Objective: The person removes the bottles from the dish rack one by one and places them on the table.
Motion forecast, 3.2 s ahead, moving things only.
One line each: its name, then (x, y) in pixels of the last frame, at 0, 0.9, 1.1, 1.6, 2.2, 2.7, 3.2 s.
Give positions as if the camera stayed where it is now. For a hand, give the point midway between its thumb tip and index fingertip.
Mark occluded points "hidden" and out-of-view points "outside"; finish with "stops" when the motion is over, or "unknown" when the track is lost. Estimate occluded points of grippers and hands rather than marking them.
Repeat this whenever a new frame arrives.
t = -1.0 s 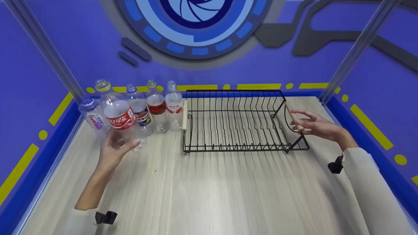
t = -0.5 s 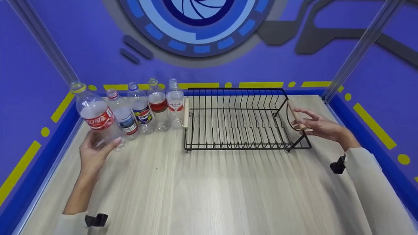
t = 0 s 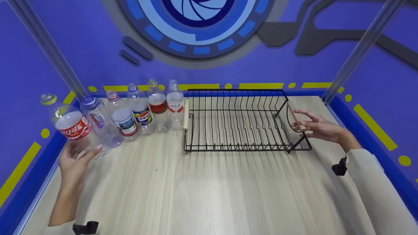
left hand: (94, 141) (92, 144) (93, 143) (94, 142) (96, 144) (88, 149) (96, 154)

